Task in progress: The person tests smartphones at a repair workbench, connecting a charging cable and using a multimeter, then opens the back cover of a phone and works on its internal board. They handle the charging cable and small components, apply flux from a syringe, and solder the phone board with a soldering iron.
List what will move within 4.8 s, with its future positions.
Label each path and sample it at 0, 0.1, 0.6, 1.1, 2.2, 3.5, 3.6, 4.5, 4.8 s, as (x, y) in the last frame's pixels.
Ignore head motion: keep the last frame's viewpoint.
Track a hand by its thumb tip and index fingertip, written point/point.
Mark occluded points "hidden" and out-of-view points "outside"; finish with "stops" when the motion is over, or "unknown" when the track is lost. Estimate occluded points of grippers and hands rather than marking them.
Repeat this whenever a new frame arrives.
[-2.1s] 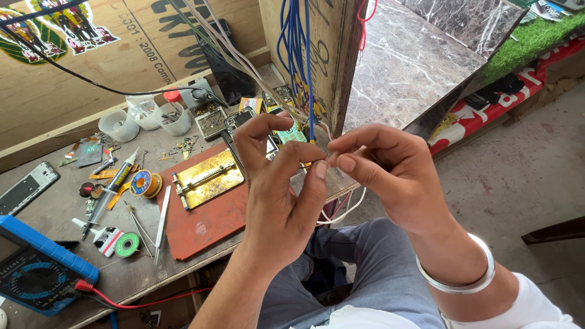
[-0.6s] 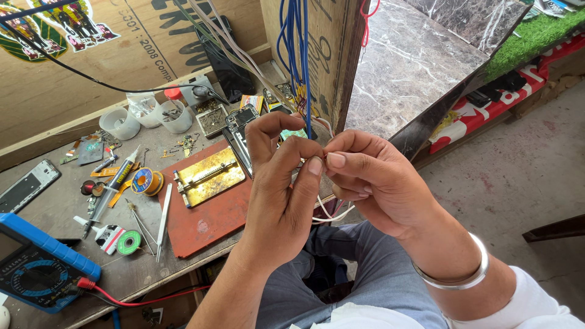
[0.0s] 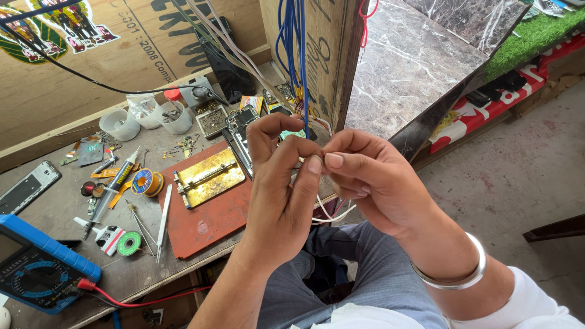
small metal connector component: (323, 155) (321, 152) (322, 156) hidden hidden (180, 223) (205, 210) (279, 196) (279, 197)
flux syringe with blue label: (114, 186) (114, 186) (114, 186) (114, 186) (114, 186) (93, 154) (158, 130) (328, 160) (322, 164)
left hand: (312, 158)/(319, 163) (310, 155)/(316, 159) (316, 159)/(318, 150) (289, 151)/(282, 136) (229, 235)/(220, 231) (179, 228)/(164, 233) (198, 219)/(181, 219) (275, 202)/(273, 197) (275, 204)/(274, 198)
right hand: (339, 155)/(332, 153) (340, 156)/(336, 155) (361, 177)/(348, 159) (327, 193)/(325, 179) (246, 210)/(238, 205) (118, 166)/(79, 143) (177, 145)/(149, 139) (322, 169)/(377, 123) (317, 174)/(368, 134)

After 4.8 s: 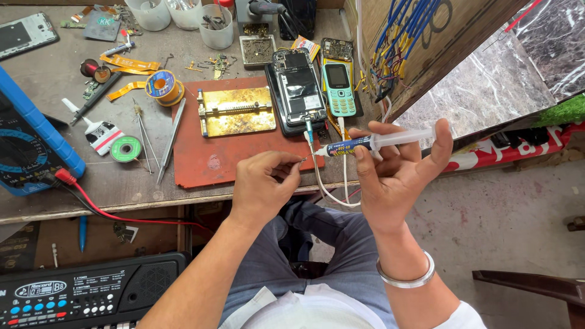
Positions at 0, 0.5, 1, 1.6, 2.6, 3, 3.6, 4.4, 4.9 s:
small metal connector component: (304, 159) (305, 158) (305, 159) (306, 159) (306, 159) (302, 160) (238, 164) (243, 171) (264, 138)
flux syringe with blue label: (373, 143) (365, 146) (362, 146) (363, 148) (363, 149) (376, 145) (275, 140) (156, 135) (162, 112)
left hand: (297, 165)/(298, 159) (298, 165)/(298, 159) (298, 165)/(297, 160) (298, 165)/(298, 159) (299, 166)/(298, 160) (297, 163)/(298, 160) (230, 170)/(230, 163) (237, 178)/(237, 173) (255, 142)/(254, 127)
right hand: (360, 151)/(440, 129) (355, 155)/(423, 131) (353, 156)/(414, 131) (356, 157)/(415, 134) (356, 157)/(414, 136) (366, 153)/(445, 127) (238, 97)/(201, 82) (197, 118)/(152, 114) (320, 132)/(317, 111)

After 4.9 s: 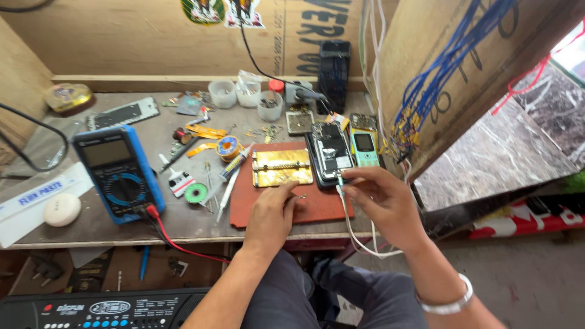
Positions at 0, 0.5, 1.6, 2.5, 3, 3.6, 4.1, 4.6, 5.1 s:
grey corded soldering iron: (311, 95) (311, 95) (311, 95) (319, 90) (339, 151) (334, 146) (311, 129) (310, 128) (314, 121)
left hand: (295, 199)/(295, 187) (299, 204)/(296, 202) (297, 202)/(293, 200) (295, 193)/(288, 193) (293, 193)/(287, 191) (299, 201)/(293, 199) stops
right hand: (351, 193)/(348, 176) (374, 253)/(369, 240) (360, 251)/(355, 239) (298, 81)/(299, 90) (325, 145)/(310, 138) (317, 143)/(314, 124) (304, 128)/(300, 117) (305, 126)/(297, 115) (308, 125)/(296, 116)

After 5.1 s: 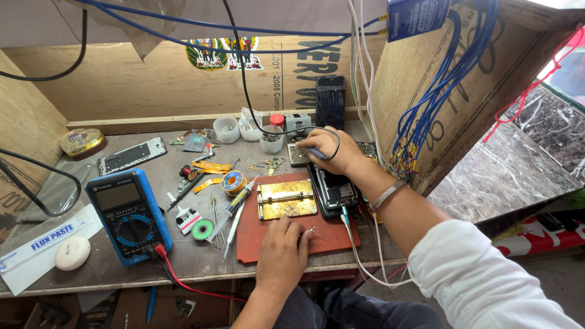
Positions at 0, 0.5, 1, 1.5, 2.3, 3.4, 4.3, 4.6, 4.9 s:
small metal connector component: (312, 229) (312, 230) (312, 230) (311, 229) hidden hidden hidden (293, 221) (288, 221)
grey corded soldering iron: (316, 153) (315, 152) (314, 150) (315, 154) (343, 242) (348, 242) (336, 247) (332, 253) (332, 246)
orange solder wire spool with blue label: (234, 183) (234, 183) (234, 183) (234, 183) (234, 183) (242, 178) (269, 202) stops
left hand: (308, 234)/(300, 234) (308, 234)/(301, 234) (308, 235)/(301, 235) (308, 234)/(301, 234) (249, 200)/(247, 205) (236, 142)/(232, 150) (280, 208)/(278, 209) (287, 225)/(284, 226) (284, 224)/(279, 227)
right hand: (311, 157)/(299, 148) (309, 155)/(301, 146) (306, 151)/(307, 141) (306, 154)/(303, 143) (318, 240)/(323, 220) (322, 239)/(326, 219) (318, 237)/(319, 217) (312, 240)/(313, 223) (311, 230)/(315, 221)

